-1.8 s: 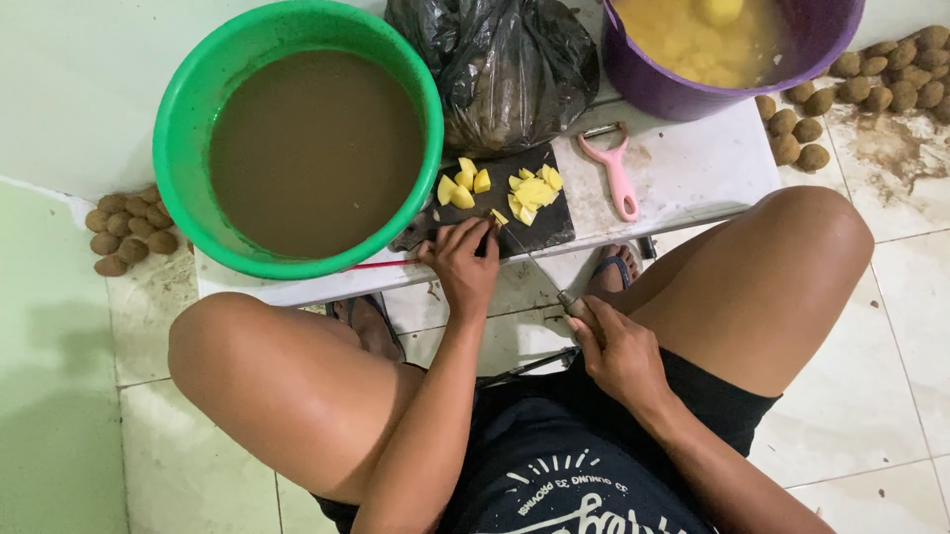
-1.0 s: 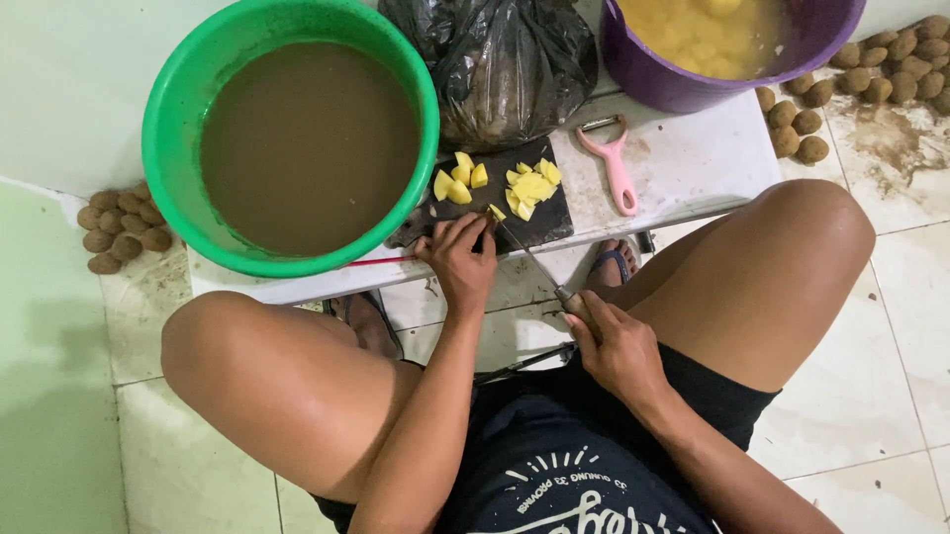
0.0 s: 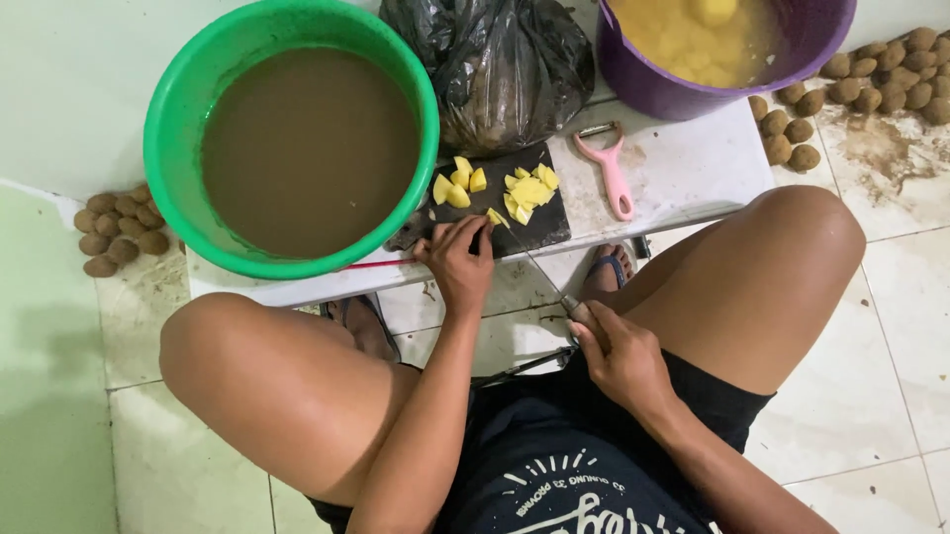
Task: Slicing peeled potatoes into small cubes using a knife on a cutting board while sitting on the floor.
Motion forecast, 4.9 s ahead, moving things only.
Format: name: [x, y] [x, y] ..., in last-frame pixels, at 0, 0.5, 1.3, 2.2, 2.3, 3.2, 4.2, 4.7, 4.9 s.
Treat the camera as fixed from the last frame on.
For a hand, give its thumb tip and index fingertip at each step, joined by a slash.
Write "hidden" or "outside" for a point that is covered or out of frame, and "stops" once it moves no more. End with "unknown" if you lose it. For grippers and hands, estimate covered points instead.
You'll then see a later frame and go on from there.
kitchen knife: [552, 283] [548, 284] [557, 279] [618, 252] [616, 249] [548, 281] stops
left hand: [488, 221]/[490, 218] [485, 223]/[488, 218] [487, 221]/[489, 216] [543, 230]/[528, 195] [512, 225]/[485, 187] [487, 219]/[487, 216] stops
right hand: [575, 327]/[587, 304] [564, 327]/[579, 299] [575, 322]/[587, 297] [648, 300]/[663, 266] [633, 300]/[653, 267] [568, 320]/[578, 298] [563, 321]/[577, 296] [560, 321]/[576, 294] [557, 311]/[572, 286]

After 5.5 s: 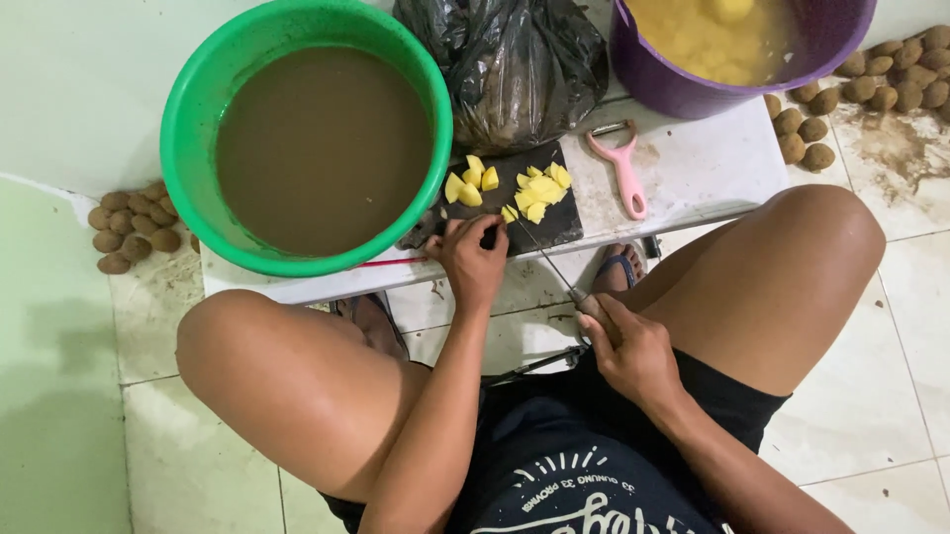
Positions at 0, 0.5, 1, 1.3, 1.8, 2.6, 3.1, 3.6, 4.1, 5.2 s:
kitchen knife: [564, 279] [561, 278] [559, 280] [558, 280] [551, 275] [564, 280] [593, 258] [608, 260] [582, 270] [561, 284]
left hand: [501, 221]/[501, 217] [498, 222]/[500, 216] [498, 224]/[494, 218] [501, 226]/[492, 223] [498, 229]/[489, 226] [499, 227]/[493, 223] [515, 226]/[512, 212] [542, 225]/[527, 200] [502, 225]/[498, 217] [490, 228]/[489, 212]
right hand: [586, 318]/[596, 292] [580, 314]/[592, 288] [579, 323]/[591, 297] [573, 319]/[587, 291] [564, 305]/[576, 277] [581, 315]/[590, 304] [606, 302]/[626, 271] [629, 306]/[645, 277] [600, 315]/[615, 289] [586, 323]/[594, 297]

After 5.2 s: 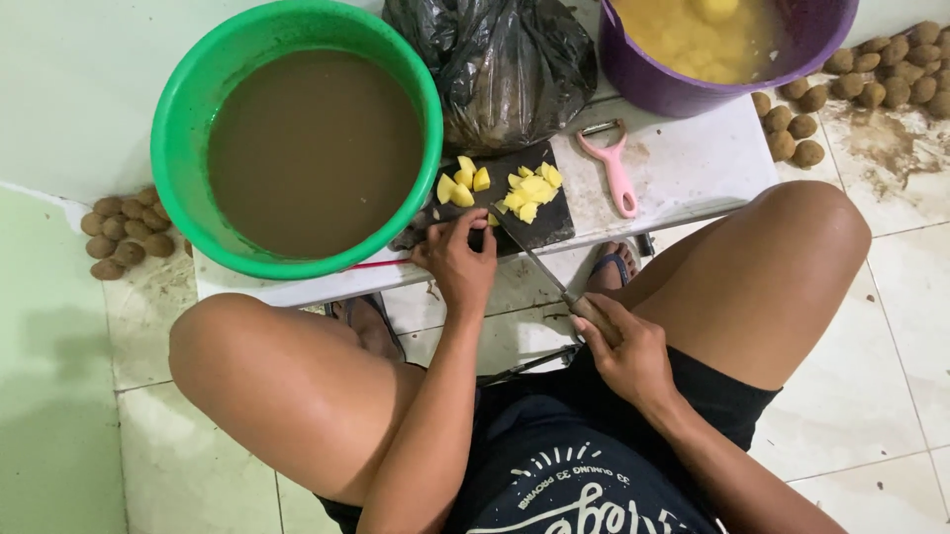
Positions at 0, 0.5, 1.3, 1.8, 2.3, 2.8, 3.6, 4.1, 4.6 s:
left hand: [486, 230]/[484, 214] [493, 228]/[492, 210] [492, 228]/[487, 216] [492, 230]/[487, 219] [491, 225]/[482, 224] [492, 222]/[482, 228] [488, 223]/[474, 234] stops

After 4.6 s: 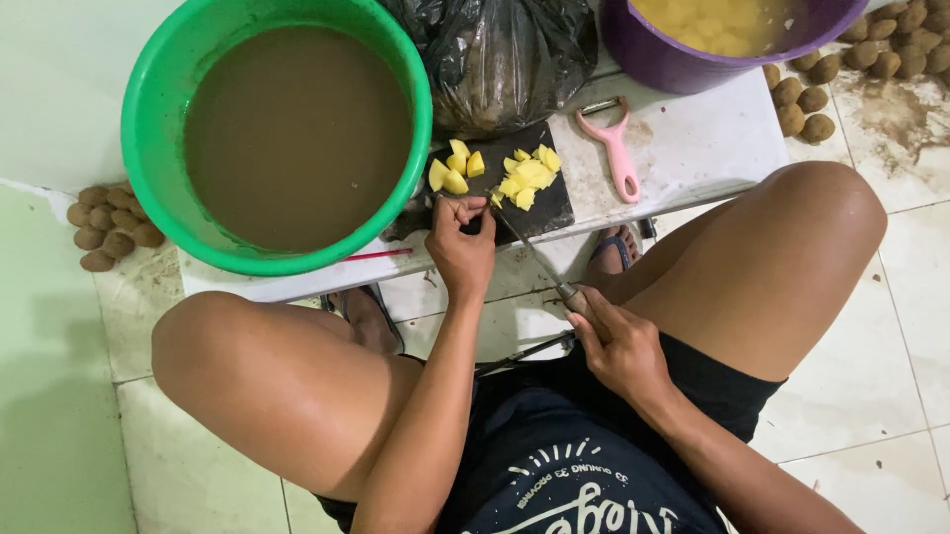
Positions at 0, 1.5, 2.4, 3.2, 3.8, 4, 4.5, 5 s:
left hand: [483, 210]/[467, 224] [498, 207]/[494, 204] [493, 206]/[496, 201] [491, 211]/[485, 206] [490, 209]/[484, 210] [491, 208]/[483, 211] [489, 204]/[479, 205] [497, 205]/[501, 184]

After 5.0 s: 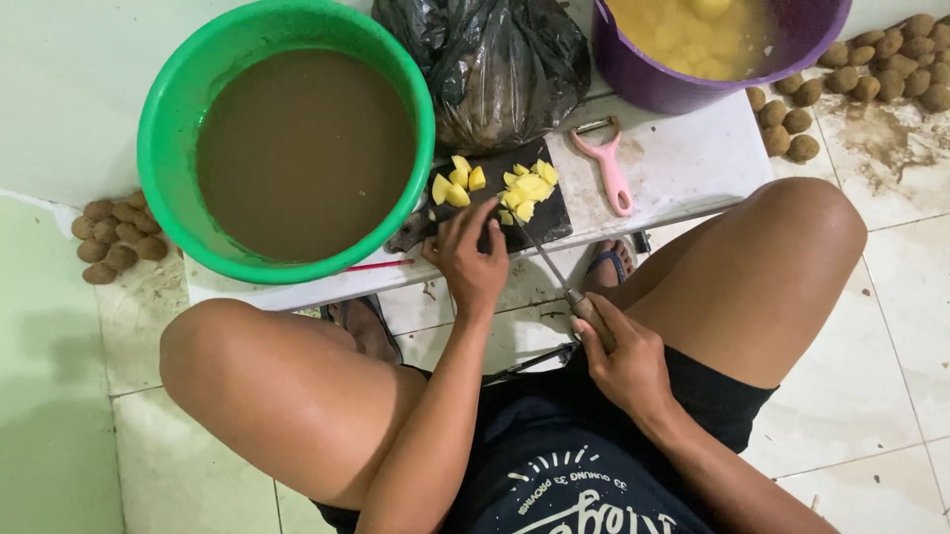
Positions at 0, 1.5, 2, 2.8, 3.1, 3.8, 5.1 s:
kitchen knife: [557, 274] [565, 261] [567, 257] [558, 266] [559, 267] [546, 276] [533, 286]
peeled potato wedge: [477, 178] [483, 185] [490, 187] [488, 195] [485, 217] stops
left hand: [492, 219]/[496, 199] [488, 213]/[483, 177] [493, 204]/[495, 196] [490, 207]/[482, 190] [489, 226]/[478, 217] [486, 235]/[481, 222] [470, 239]/[474, 232]
right hand: [578, 322]/[589, 292] [585, 310]/[592, 286] [589, 306]/[591, 284] [580, 307]/[584, 286] [582, 305]/[585, 285] [567, 314]/[571, 294] [553, 326]/[562, 300]

